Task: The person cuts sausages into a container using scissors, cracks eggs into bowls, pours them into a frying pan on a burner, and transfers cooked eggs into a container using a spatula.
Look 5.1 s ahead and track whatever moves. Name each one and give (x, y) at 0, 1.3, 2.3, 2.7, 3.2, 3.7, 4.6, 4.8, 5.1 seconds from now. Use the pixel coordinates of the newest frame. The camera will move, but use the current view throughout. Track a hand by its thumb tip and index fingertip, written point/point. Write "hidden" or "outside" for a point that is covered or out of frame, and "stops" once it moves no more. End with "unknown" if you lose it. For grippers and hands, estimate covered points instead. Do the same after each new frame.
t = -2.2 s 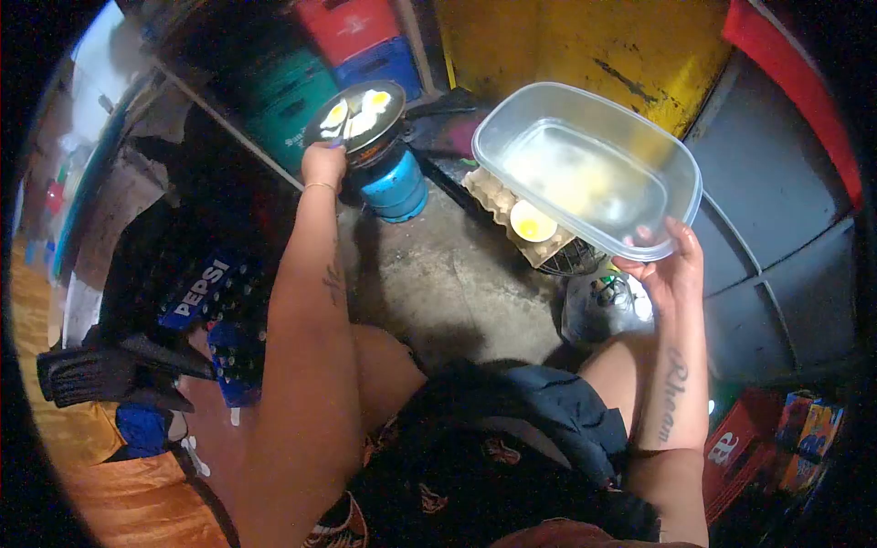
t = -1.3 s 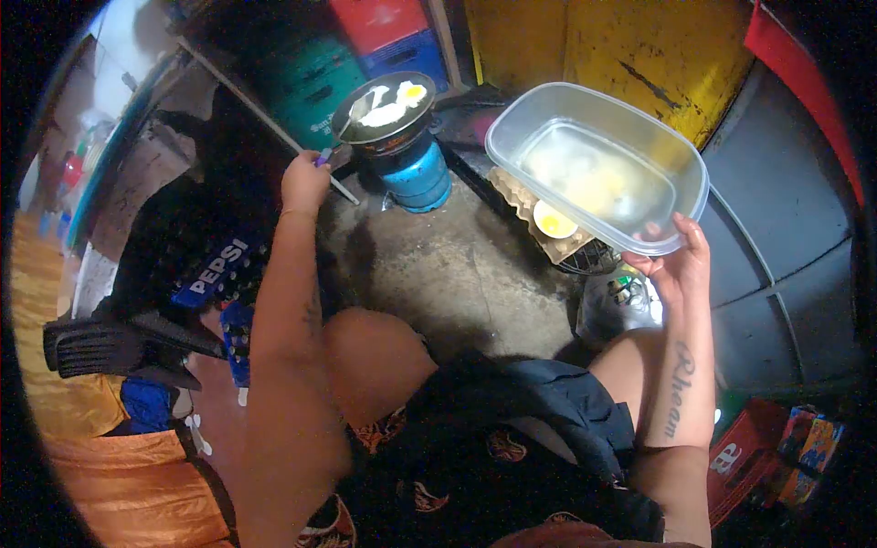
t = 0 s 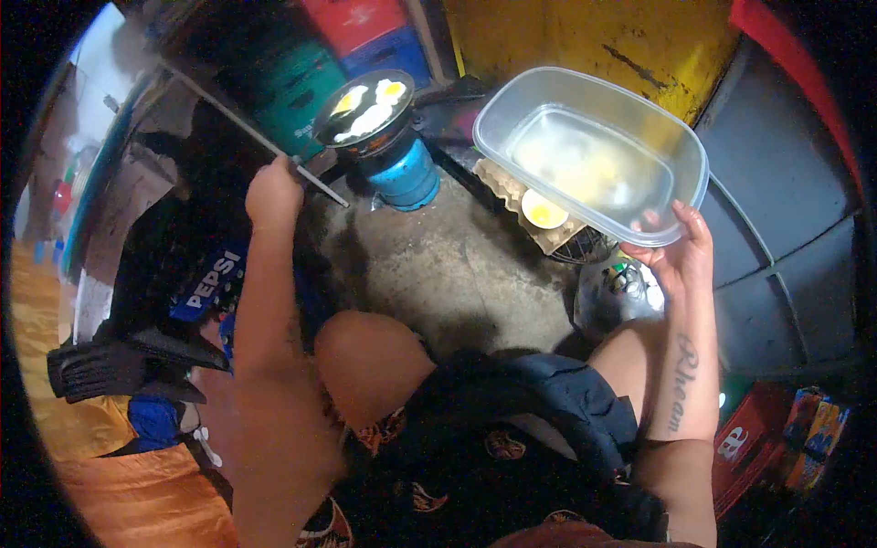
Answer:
spatula with purple handle: (312, 155) (310, 153) (311, 147) (312, 152) (314, 159) (332, 133) (332, 137) (311, 140) (294, 164)
left hand: (289, 179)/(286, 165) (285, 178)/(284, 165) (292, 183)/(287, 178) (298, 182)/(294, 174) (294, 193)/(287, 183) (319, 154)/(311, 142) (316, 157)/(310, 145) (282, 169)/(284, 154) (258, 181)/(261, 167)

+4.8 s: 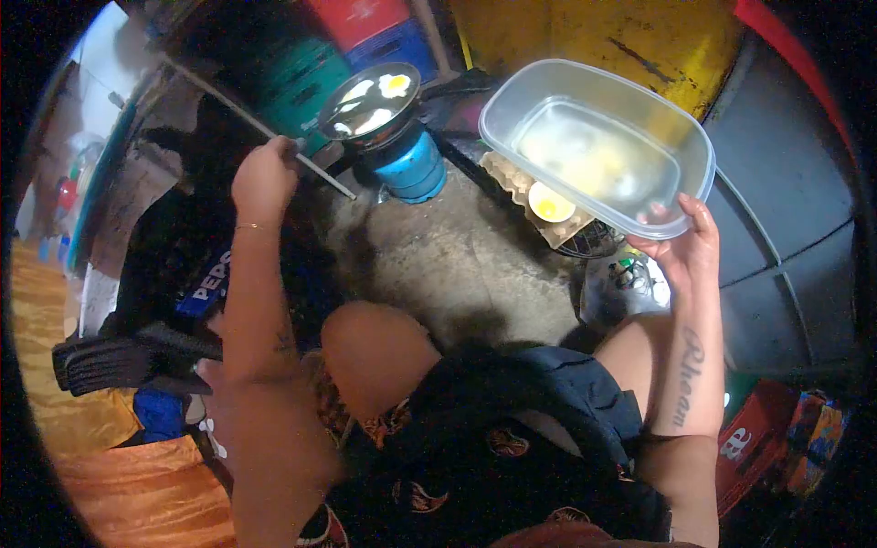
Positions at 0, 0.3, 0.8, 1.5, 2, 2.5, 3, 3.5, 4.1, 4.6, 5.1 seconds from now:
clear plastic container: (598, 148) (591, 149) (595, 149) (605, 148) (600, 148) (600, 148) (598, 147) (597, 146) (579, 151) (561, 154) (560, 153)
spatula with purple handle: (315, 133) (299, 156) (309, 146) (358, 113) (338, 144) (343, 115) (351, 111) (351, 116) (316, 124) (277, 135) (275, 141)
left hand: (287, 162)/(288, 147) (262, 174)/(266, 160) (280, 161)/(281, 151) (337, 138)/(343, 124) (316, 155)/(316, 142) (328, 144)/(322, 131) (333, 141)/(326, 131) (333, 142)/(327, 133) (322, 157)/(315, 149) (292, 166)/(279, 152) (274, 140)/(271, 141)
right hand: (684, 192)/(663, 190) (679, 191)/(659, 188) (680, 193)/(666, 191) (691, 195)/(676, 195) (686, 194)/(673, 196) (686, 195)/(669, 194) (685, 195)/(670, 194) (682, 192)/(668, 194) (670, 202)/(650, 194) (656, 202)/(636, 189) (655, 200)/(633, 190)

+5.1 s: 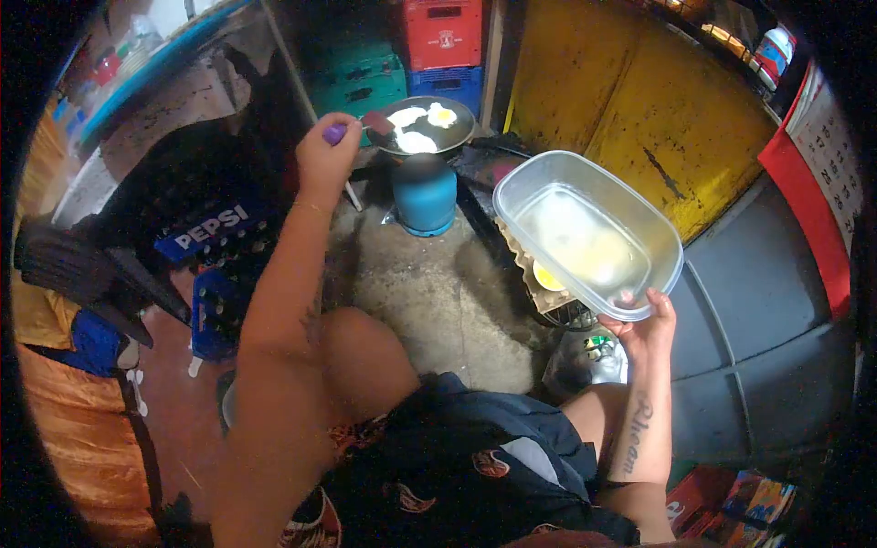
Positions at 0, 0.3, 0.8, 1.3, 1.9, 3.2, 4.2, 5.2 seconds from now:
spatula with purple handle: (356, 126) (387, 120) (381, 121) (352, 145) (391, 150) (401, 144) (378, 139) (372, 142)
white fried egg: (415, 142) (415, 142) (434, 139) (432, 138) (445, 135) (445, 125) (425, 116) (418, 115)
left hand: (357, 125)/(351, 124) (389, 99)/(379, 100) (383, 95)/(377, 98) (314, 124)/(319, 126) (353, 154)/(356, 149) (374, 153)/(373, 145) (351, 152)/(348, 145) (346, 151)/(344, 146)
right hand: (652, 289)/(633, 278) (654, 288)/(633, 277) (659, 291)/(639, 279) (659, 293)/(639, 281) (653, 289)/(636, 280) (664, 295)/(643, 284) (641, 287)/(621, 277) (630, 313)/(661, 263)

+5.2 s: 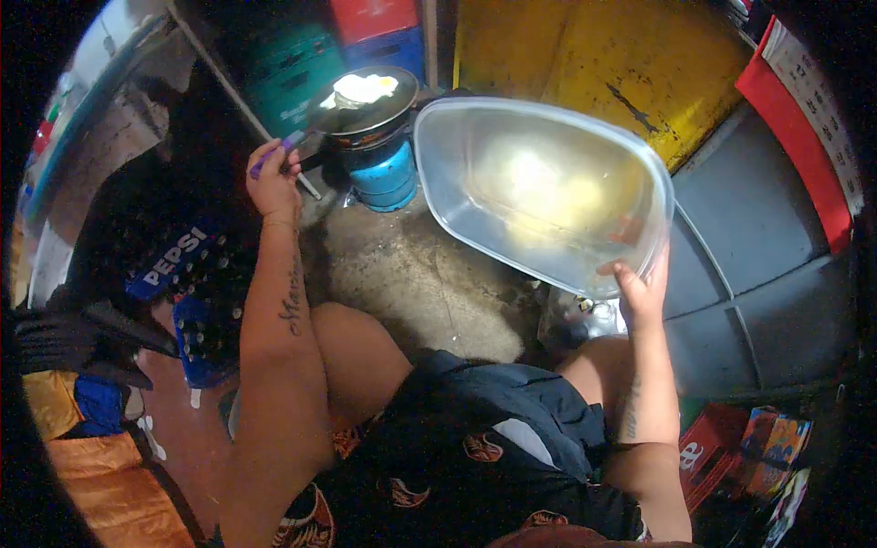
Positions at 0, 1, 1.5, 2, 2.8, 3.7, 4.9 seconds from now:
clear plastic container: (544, 196) (476, 251) (495, 193) (502, 202) (509, 218) (504, 212) (504, 210)
spatula with purple handle: (306, 130) (306, 131) (308, 104) (403, 193) (434, 196) (308, 137) (321, 118)
white fried egg: (358, 89) (362, 91) (386, 45) (487, 171) (509, 199) (473, 182) (475, 178)
elongated fried egg: (330, 101) (330, 101) (330, 101) (330, 101) (330, 101) (330, 101) (343, 85)
left hand: (279, 147)/(277, 141) (278, 150)/(276, 143) (246, 151)/(248, 137) (327, 205)/(328, 195) (382, 159)/(376, 175) (283, 124)/(283, 130) (305, 131)/(298, 130)
right hand: (618, 267)/(646, 207) (561, 286)/(573, 223) (577, 237)/(552, 229) (567, 247)/(560, 230) (569, 254)/(562, 241) (577, 256)/(560, 253) (582, 255)/(560, 254)

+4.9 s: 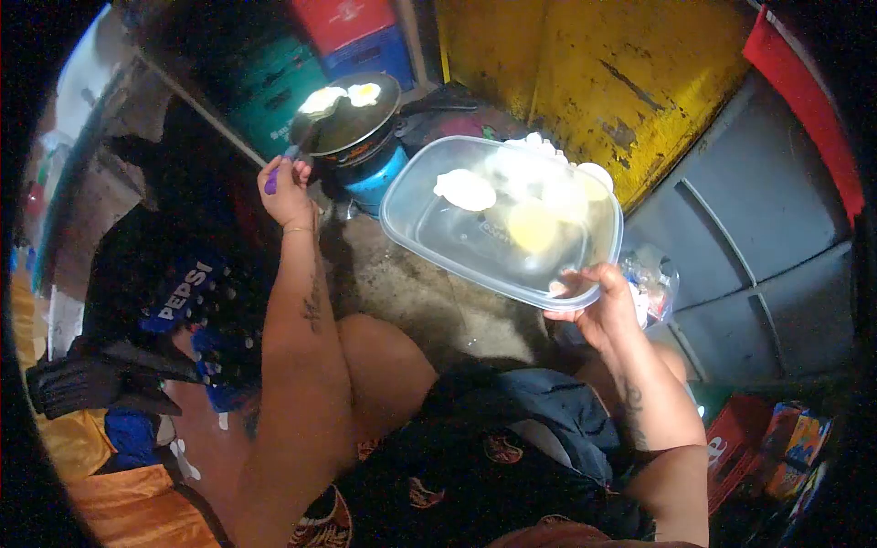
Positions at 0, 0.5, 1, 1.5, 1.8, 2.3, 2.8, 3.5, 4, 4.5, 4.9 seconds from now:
spatula with purple handle: (300, 142) (300, 143) (321, 152) (313, 148) (305, 149) (298, 156) (290, 159) (287, 162) (284, 164) (260, 166) (338, 232)
white fried egg: (466, 190) (464, 190) (461, 189) (462, 183) (463, 183) (461, 183) (460, 182) (462, 184) (461, 185) (459, 174) (471, 176)
elongated fried egg: (322, 100) (340, 93) (363, 103) (353, 99) (344, 97) (339, 103) (331, 107) (326, 111) (324, 112) (316, 84) (446, 173)
left hand: (286, 159)/(279, 158) (279, 169)/(273, 164) (299, 175)/(295, 167) (292, 177)/(287, 169) (286, 179)/(280, 170) (278, 184)/(272, 177) (272, 188)/(267, 180) (267, 190)/(262, 183) (266, 191)/(260, 185) (229, 215)/(224, 205) (256, 276)/(262, 258)
right hand: (590, 266)/(567, 263) (589, 267)/(568, 263) (587, 267)/(568, 257) (586, 265)/(567, 257) (582, 264)/(569, 247) (575, 262)/(567, 232) (571, 259)/(570, 231) (571, 259)/(571, 230) (568, 258)/(573, 230) (570, 260)/(570, 227) (567, 265)/(575, 228)

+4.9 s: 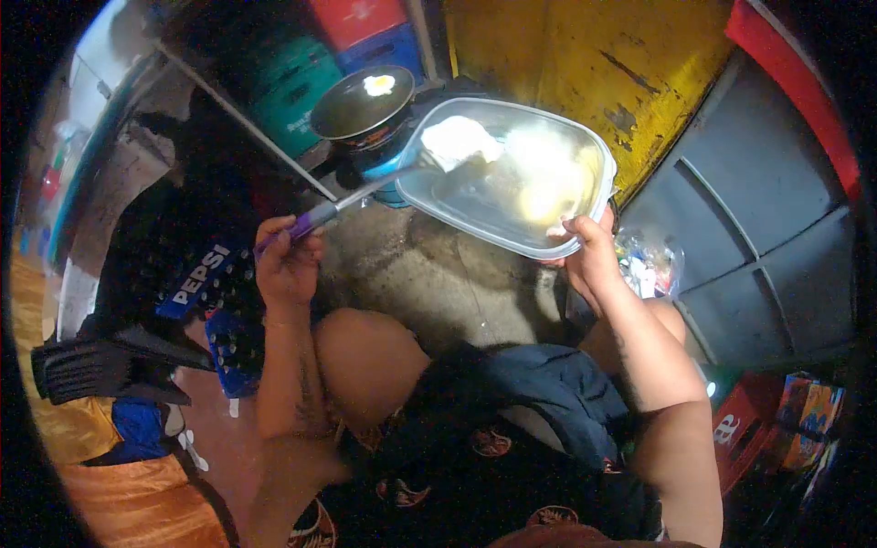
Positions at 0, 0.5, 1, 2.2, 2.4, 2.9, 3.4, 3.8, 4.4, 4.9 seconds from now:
clear plastic container: (504, 177) (523, 182) (531, 187) (524, 184) (525, 180) (526, 185) (531, 183) (537, 181) (546, 183) (538, 182)
spatula with purple handle: (359, 195) (374, 193) (391, 177) (379, 163) (343, 159) (317, 132) (346, 109) (361, 111) (349, 123) (331, 114)
white fried egg: (481, 146) (496, 147) (503, 155) (497, 153) (494, 150) (496, 154) (502, 152) (507, 149) (516, 153) (508, 152)
elongated fried egg: (458, 141) (470, 187) (492, 193) (465, 196) (462, 189) (462, 194) (471, 190) (475, 188) stops
small sunny-side-up egg: (380, 85) (380, 85) (380, 85) (380, 85) (380, 85) (380, 85) (380, 85) (400, 79) stops
left hand: (280, 234)/(287, 219) (309, 190)/(316, 181) (331, 166)/(335, 159) (291, 187)/(298, 178) (262, 190)/(272, 185) (299, 137)/(296, 137) (327, 116)/(324, 119) (339, 119)/(334, 120) (320, 135)/(317, 136) (323, 114)/(320, 114)
right hand: (572, 223)/(578, 193) (581, 227)/(597, 198) (582, 227)/(597, 202) (584, 227)/(592, 203) (591, 224)/(589, 203) (592, 226)/(592, 206) (600, 227)/(600, 209) stops

